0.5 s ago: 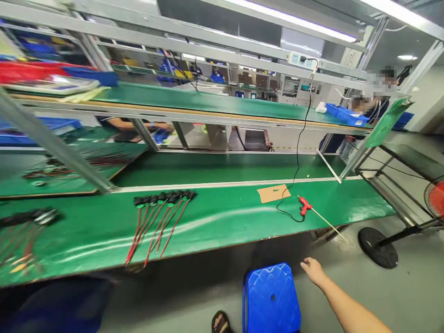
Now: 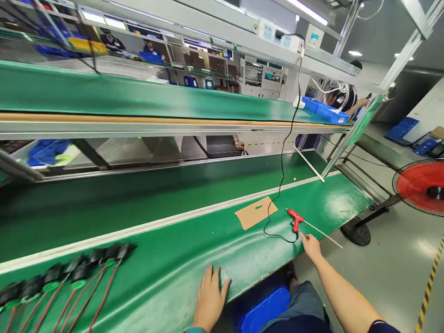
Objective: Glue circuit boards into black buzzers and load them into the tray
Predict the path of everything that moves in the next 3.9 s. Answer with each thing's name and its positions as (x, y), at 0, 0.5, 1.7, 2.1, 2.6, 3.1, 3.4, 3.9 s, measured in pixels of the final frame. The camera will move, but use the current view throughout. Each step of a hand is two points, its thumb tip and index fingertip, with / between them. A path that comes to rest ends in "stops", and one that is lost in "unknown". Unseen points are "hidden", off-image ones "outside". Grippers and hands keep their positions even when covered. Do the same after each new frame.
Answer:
red hot glue gun: (296, 218) (298, 215) (312, 224) (307, 218) (260, 213) (256, 212) (259, 215) (265, 214)
left hand: (223, 282)/(217, 271) (236, 256)/(236, 238) (249, 230)/(244, 219) (256, 228)/(253, 218) (251, 239)/(249, 226) (258, 246)/(254, 229) stops
right hand: (299, 235)/(302, 238) (295, 219)/(298, 226) (311, 234)/(309, 230) (307, 230)/(304, 224) (259, 219)/(261, 222) (254, 216)/(257, 220) (256, 219)/(261, 222) (265, 221)/(266, 216)

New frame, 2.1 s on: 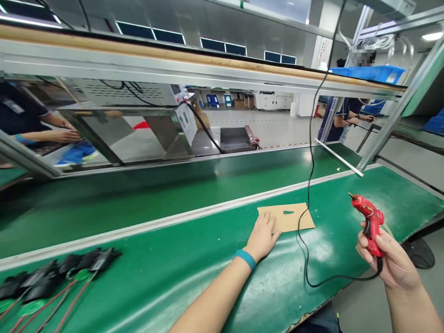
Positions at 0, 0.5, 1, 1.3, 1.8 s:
red hot glue gun: (370, 215) (285, 209) (279, 207) (282, 213) (291, 211)
left hand: (280, 232)/(275, 219) (273, 248)/(270, 229) (284, 259)/(278, 233) (286, 255)/(275, 232) (285, 256)/(275, 233)
right hand: (374, 236)/(361, 226) (284, 218)/(287, 223) (277, 213)/(281, 220) (280, 219)/(286, 224) (292, 221)/(292, 215)

